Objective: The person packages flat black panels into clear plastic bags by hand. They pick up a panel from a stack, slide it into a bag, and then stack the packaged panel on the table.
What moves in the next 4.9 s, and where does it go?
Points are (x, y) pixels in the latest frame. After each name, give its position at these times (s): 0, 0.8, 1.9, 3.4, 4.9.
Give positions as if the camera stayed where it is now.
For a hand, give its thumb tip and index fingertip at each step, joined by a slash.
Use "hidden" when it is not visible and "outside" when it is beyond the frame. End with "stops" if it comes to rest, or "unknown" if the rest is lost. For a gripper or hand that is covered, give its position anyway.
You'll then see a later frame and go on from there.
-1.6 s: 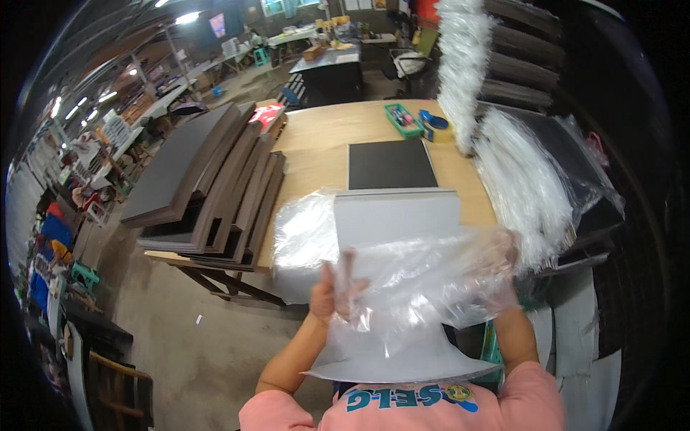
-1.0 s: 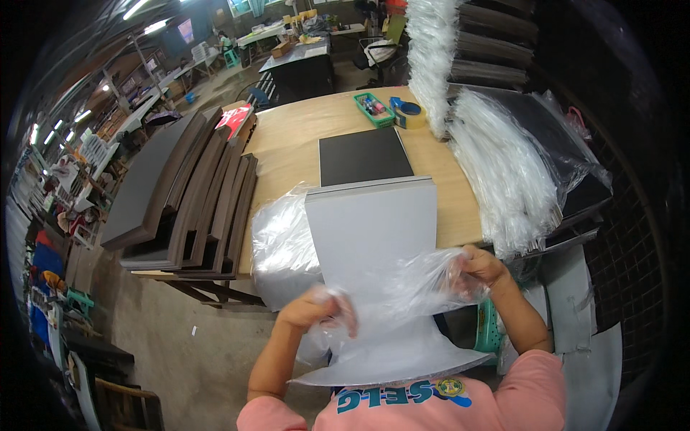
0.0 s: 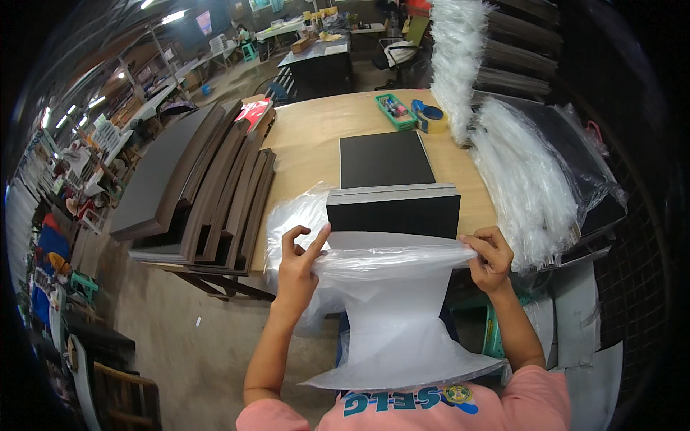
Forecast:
clear plastic bag: (390, 267) (402, 352) (396, 371) (406, 368) (406, 368)
black and white panel: (392, 282) (404, 357) (402, 370) stops
left hand: (309, 269)/(326, 232) (336, 349)/(339, 349) (341, 326)/(338, 328) (397, 256)/(384, 245) (339, 237)/(358, 257)
right hand: (475, 248)/(467, 235) (484, 338)/(474, 336) (442, 318)/(443, 309) (411, 256)/(413, 251) (430, 313)/(422, 312)

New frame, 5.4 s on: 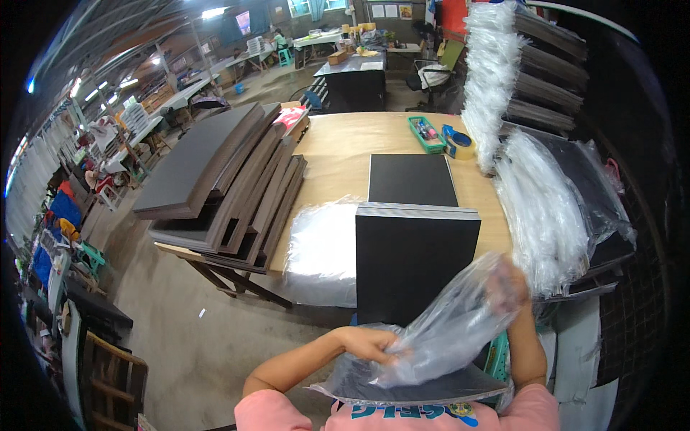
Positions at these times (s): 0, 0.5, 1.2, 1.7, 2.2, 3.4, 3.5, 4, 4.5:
clear plastic bag: (453, 323) (446, 319) (414, 248) (418, 280) (412, 337) (405, 374) stops
clear plastic bag: hidden hidden hidden hidden hidden (350, 321) (375, 309) (406, 274) (413, 279)
black and white panel: (410, 264) (410, 264) (413, 290) (415, 311) (416, 339) (405, 374) stops
left hand: (383, 360)/(391, 356) (385, 329)/(396, 327) (346, 230)/(346, 206) (348, 273)/(358, 263) (344, 319)/(347, 327) (363, 273)/(371, 290) (370, 247)/(395, 262) (410, 257)/(404, 231) (406, 254)/(403, 248)
right hand: (489, 334)/(478, 338) (495, 294)/(476, 301) (478, 246)/(478, 232) (495, 266)/(491, 256) (498, 331)/(482, 334) (444, 324)/(448, 313) (419, 308)/(422, 289) (428, 258)/(430, 255) (433, 264)/(432, 265)

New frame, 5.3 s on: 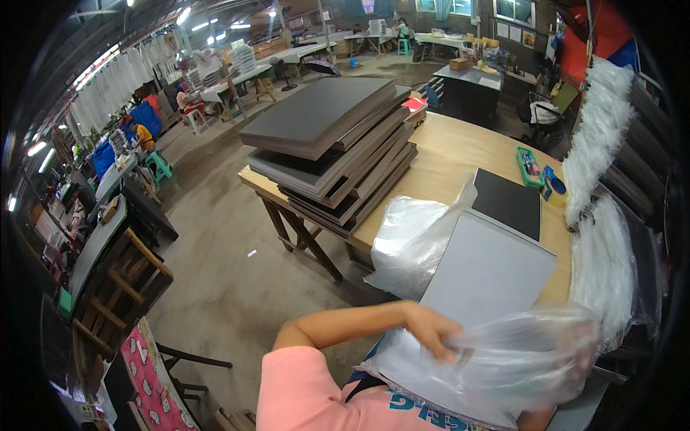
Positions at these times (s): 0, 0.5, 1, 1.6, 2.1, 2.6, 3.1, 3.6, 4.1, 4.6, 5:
clear plastic bag: (517, 356) (493, 323) (523, 260) (465, 351) (431, 391) (427, 390) (453, 361) stops
clear plastic bag: hidden hidden hidden hidden hidden hidden (425, 244) (422, 243) (434, 224) (435, 215) (438, 212)
black and white panel: (485, 275) (485, 275) (492, 294) (459, 355) (427, 392) (425, 391) (453, 361) stops
left hand: (453, 351)/(451, 359) (420, 246)/(425, 278) (447, 246)/(463, 230) (403, 317)/(409, 322) (391, 328)/(397, 314) (397, 341)/(409, 334) (417, 226)/(413, 230) (410, 194)/(410, 189) (435, 178)/(426, 174) (441, 176)/(440, 173) (420, 163)/(422, 178)
right hand: (518, 376)/(504, 376) (538, 373)/(530, 367) (559, 291)/(562, 275) (513, 374)/(503, 374) (482, 373)/(486, 369) (471, 376)/(473, 366) (512, 351)/(514, 328) (486, 236)/(483, 226) (450, 189)/(454, 182) (459, 171)/(459, 168) (461, 205)/(455, 218)

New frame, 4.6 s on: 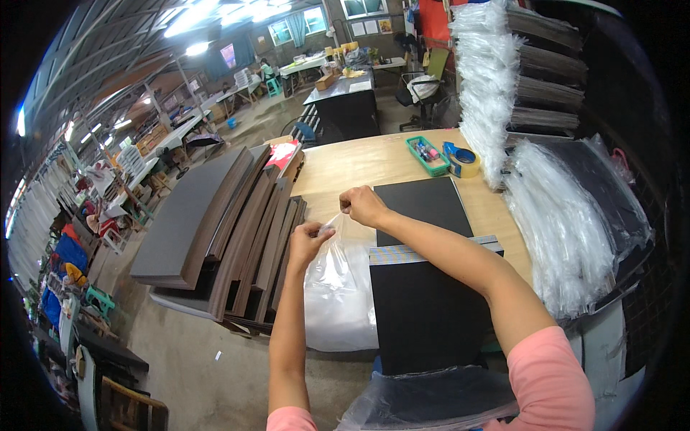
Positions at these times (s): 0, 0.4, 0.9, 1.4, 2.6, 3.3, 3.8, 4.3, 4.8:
clear plastic bag: (340, 275) (332, 286) (449, 366) (457, 358) (441, 403) (428, 418) stops
clear plastic bag: hidden hidden hidden hidden hidden (339, 305) (342, 298) (345, 298) (378, 327)
black and white panel: (429, 312) (429, 312) (429, 312) (437, 351) (444, 399) (428, 418) stops
left hand: (329, 226)/(327, 221) (296, 231)/(309, 243) (369, 363)/(368, 359) (363, 317)/(362, 311) (378, 380)/(384, 378) (326, 291)/(325, 285) (322, 238)/(319, 247) (340, 240)/(343, 242) (342, 368)/(349, 353)
right hand: (346, 210)/(344, 207) (355, 264)/(358, 274) (522, 311)/(506, 327) (515, 308)/(516, 312) (499, 377)/(493, 378) (480, 354)/(487, 341) (339, 245)/(337, 237) (352, 222)/(351, 219) (467, 338)/(453, 346)

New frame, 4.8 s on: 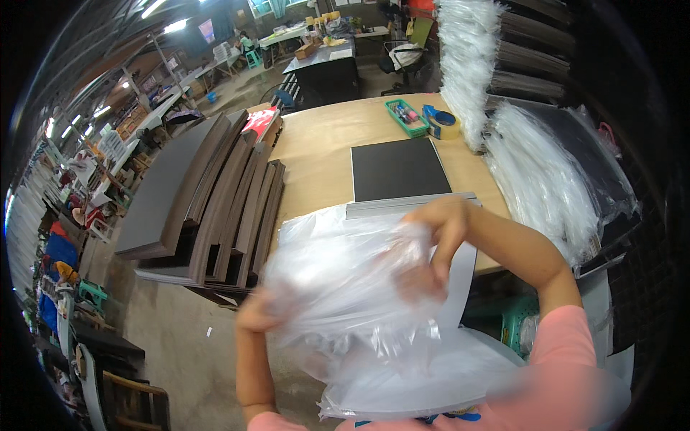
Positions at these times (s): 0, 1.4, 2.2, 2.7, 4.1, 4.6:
clear plastic bag: (350, 286) (415, 333) (417, 373) (411, 371) stops
clear plastic bag: hidden hidden (316, 266) (317, 262) (304, 303) (373, 345)
black and white panel: (420, 275) (415, 336) (417, 373) (411, 371) stops
left hand: (318, 330)/(326, 316) (338, 330)/(348, 327) (303, 264)/(299, 256) (290, 228)/(285, 223) (271, 290)/(292, 284) (285, 347)/(307, 339)
right hand: (439, 289)/(426, 300) (491, 316)/(483, 320) (462, 325)/(462, 322) (477, 311)/(482, 305) (320, 284)/(327, 293) (506, 328)/(483, 346)

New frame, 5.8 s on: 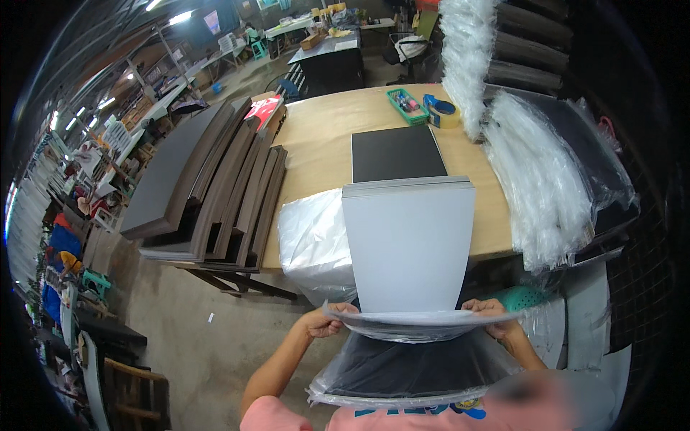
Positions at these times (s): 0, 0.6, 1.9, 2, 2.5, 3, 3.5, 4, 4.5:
clear plastic bag: (415, 323) (414, 356) (405, 348) stops
clear plastic bag: hidden (317, 245) (323, 234) (324, 232) (325, 232) (308, 280) (379, 313) (416, 297) (403, 261)
black and white panel: (415, 323) (414, 357) (405, 348) stops
black and white panel: (410, 248) (410, 248) (410, 248) (410, 248) (410, 248) (410, 248) (410, 248) (410, 248) (410, 274)
left hand: (344, 312)/(351, 314) (337, 244)/(332, 215) (311, 180)/(304, 167) (311, 178)/(304, 163) (312, 181)/(303, 176) (270, 270)/(288, 278) (303, 319)/(345, 303) (336, 284)/(334, 285) (334, 257)/(335, 264)
right hand: (478, 314)/(471, 317) (455, 314)/(461, 313) (323, 179)/(324, 171) (323, 180)/(325, 173) (328, 171)/(326, 166) (326, 275)/(327, 283) (495, 291)/(471, 306) (499, 283)/(496, 289) (487, 228)/(481, 210)

